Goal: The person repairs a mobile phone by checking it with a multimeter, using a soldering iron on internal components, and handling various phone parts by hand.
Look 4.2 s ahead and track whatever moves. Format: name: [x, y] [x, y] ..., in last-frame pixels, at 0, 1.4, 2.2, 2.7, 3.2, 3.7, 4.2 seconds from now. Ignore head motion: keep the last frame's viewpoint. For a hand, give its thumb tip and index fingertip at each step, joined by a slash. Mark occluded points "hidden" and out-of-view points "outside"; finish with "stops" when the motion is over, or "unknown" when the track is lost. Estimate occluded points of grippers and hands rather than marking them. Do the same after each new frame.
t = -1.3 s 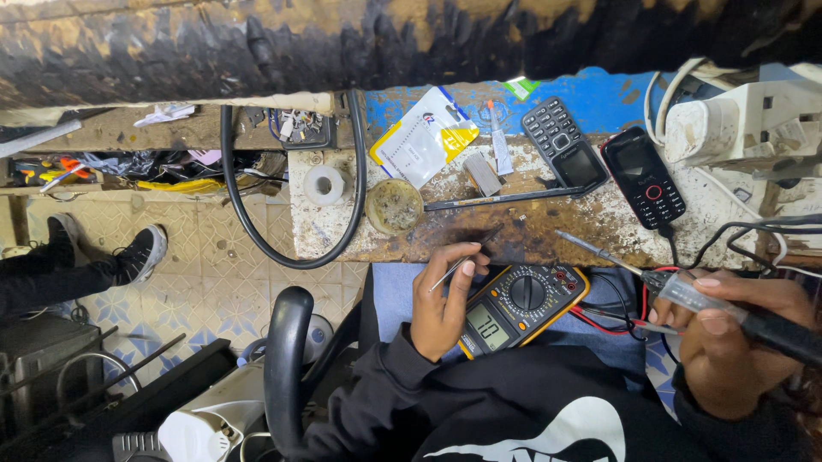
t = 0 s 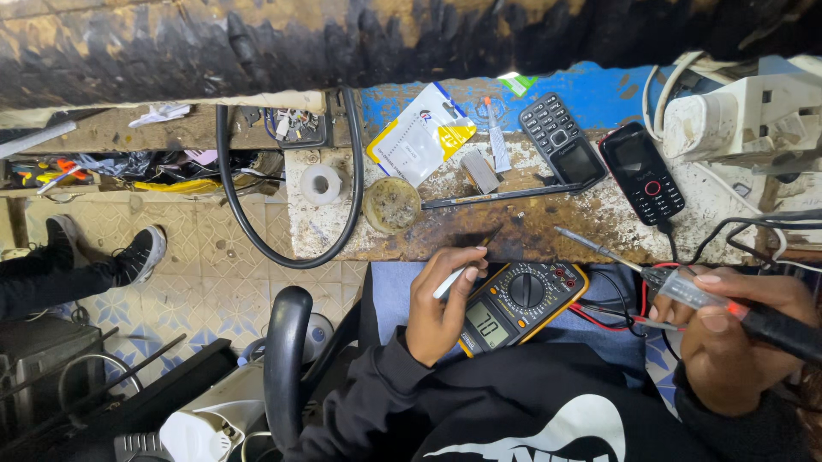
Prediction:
metal tweezers: [462, 269] [462, 260] [461, 265] [457, 269] [467, 274] [458, 256] [459, 252]
left hand: [470, 271]/[485, 253] [466, 264]/[479, 246] [470, 268]/[479, 247] [468, 267]/[479, 248] [492, 265]/[495, 252] [493, 245]/[498, 236] [491, 241]/[496, 229]
right hand: [714, 310]/[702, 285] [718, 310]/[711, 283] [714, 309]/[709, 282] [717, 311]/[712, 282] [717, 311]/[712, 282] [714, 309]/[719, 289] [719, 312]/[716, 287]

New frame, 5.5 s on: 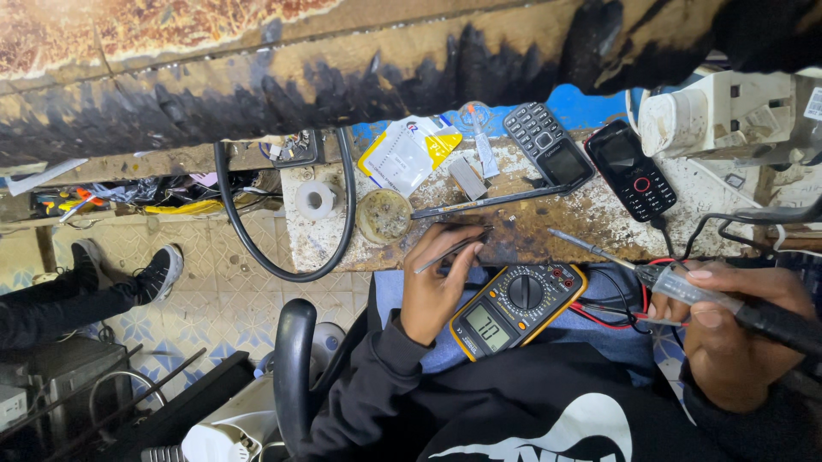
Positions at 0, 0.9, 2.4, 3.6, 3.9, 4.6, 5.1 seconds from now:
metal tweezers: [448, 254] [449, 255] [411, 256] [407, 231] [406, 230] [405, 228] [392, 223]
soldering iron with black handle: [688, 293] [689, 293] [610, 284] [583, 207] [571, 200] stops
left hand: [478, 243]/[483, 232] [480, 246]/[483, 234] [438, 245]/[447, 225] [438, 224]/[447, 216] [437, 224]/[448, 215] [438, 221]/[448, 209] [424, 213]/[433, 202]
right hand: [704, 307]/[706, 282] [705, 304]/[709, 281] [605, 319]/[594, 278] [586, 228]/[589, 197] [571, 220]/[571, 187] [566, 219]/[565, 187] [560, 223]/[554, 191]

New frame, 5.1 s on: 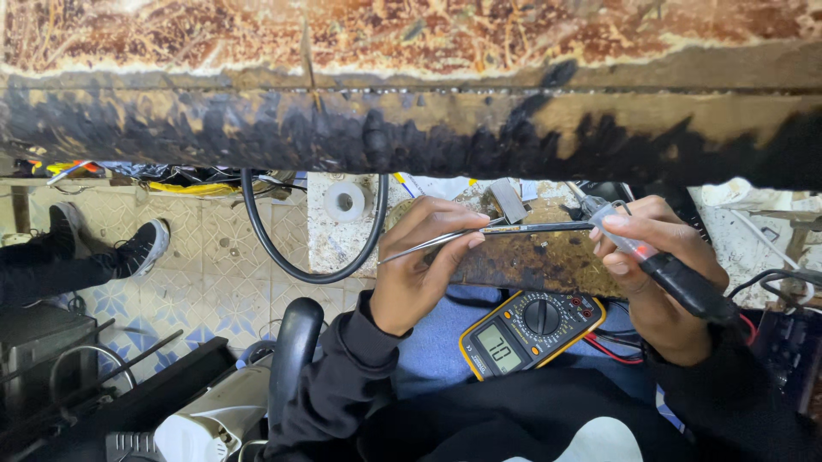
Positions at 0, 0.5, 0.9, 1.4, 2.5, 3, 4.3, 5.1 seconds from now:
metal tweezers: [442, 240] [462, 255] [462, 254] [463, 254] [446, 245] [442, 296] [440, 286] [444, 289]
soldering iron with black handle: [627, 237] [631, 241] [635, 242] [637, 243] [644, 251] [643, 277] [655, 289] [658, 290]
left hand: [477, 234]/[488, 223] [493, 254]/[509, 233] [494, 255]/[509, 233] [493, 255]/[508, 234] [481, 246]/[490, 231] [474, 288]/[482, 279] [468, 280]/[471, 271] [471, 281]/[475, 271]
right hand: [616, 261]/[612, 227] [614, 263]/[611, 231] [618, 265]/[615, 231] [621, 266]/[618, 234] [626, 275]/[625, 240] [627, 297]/[625, 267] [642, 313]/[643, 276] [644, 313]/[645, 275]

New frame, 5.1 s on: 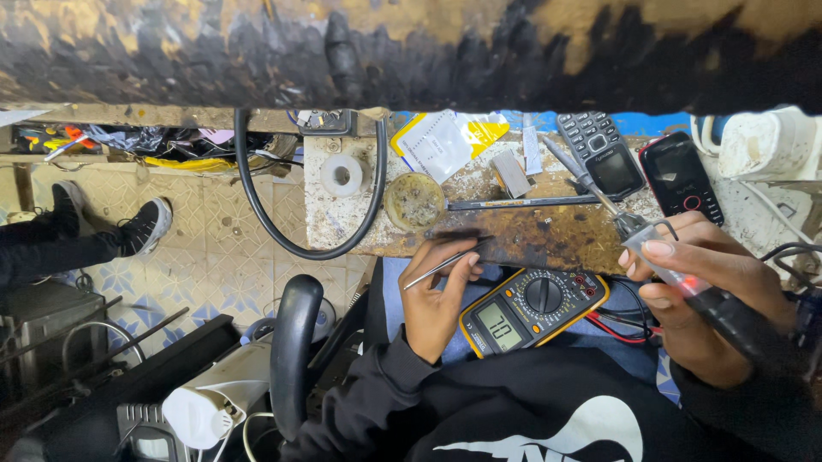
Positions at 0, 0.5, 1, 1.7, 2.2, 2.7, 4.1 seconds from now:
metal tweezers: [444, 264] [445, 267] [450, 273] [455, 282] stops

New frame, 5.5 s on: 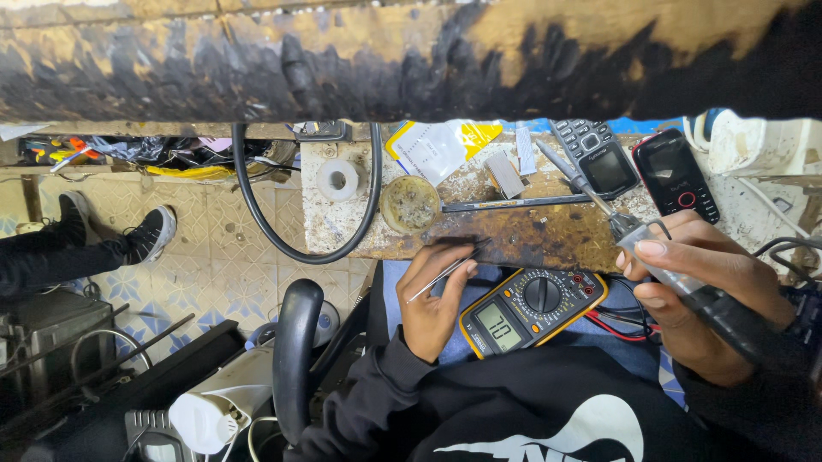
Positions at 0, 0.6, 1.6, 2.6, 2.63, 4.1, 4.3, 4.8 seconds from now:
metal tweezers: [444, 273] [446, 273] [446, 275] [450, 282] [449, 277] [448, 218] stops
soldering iron with black handle: [661, 263] [661, 263] [661, 262] [667, 257] [668, 257] [605, 215] stops
left hand: [470, 262]/[472, 251] [473, 262]/[473, 251] [472, 263]/[474, 251] [479, 275]/[484, 249] [480, 272]/[486, 245] [483, 224]/[491, 211] stops
right hand: [645, 291]/[652, 250] [643, 291]/[652, 250] [642, 290]/[650, 249] [649, 287]/[649, 246] [650, 287]/[649, 246] [588, 234]/[589, 198] stops

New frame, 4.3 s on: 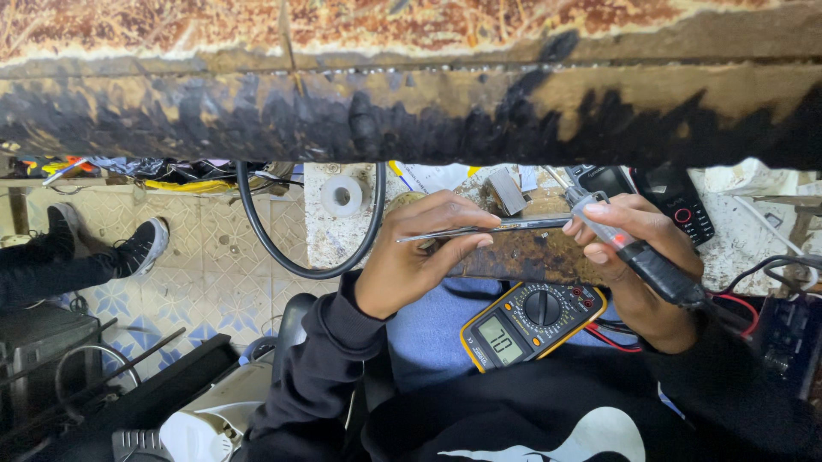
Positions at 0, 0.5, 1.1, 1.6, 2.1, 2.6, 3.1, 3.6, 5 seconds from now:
soldering iron with black handle: [609, 230] [608, 231] [610, 232] [666, 256] [670, 265] [665, 274] stops
right hand: [593, 249]/[593, 214] [594, 251]/[594, 217] [596, 253]/[595, 218] [648, 268]/[667, 242] [677, 269]/[691, 256] [670, 278]/[685, 274] [668, 281]/[684, 281] [665, 278]/[676, 266] [665, 278]/[675, 263]

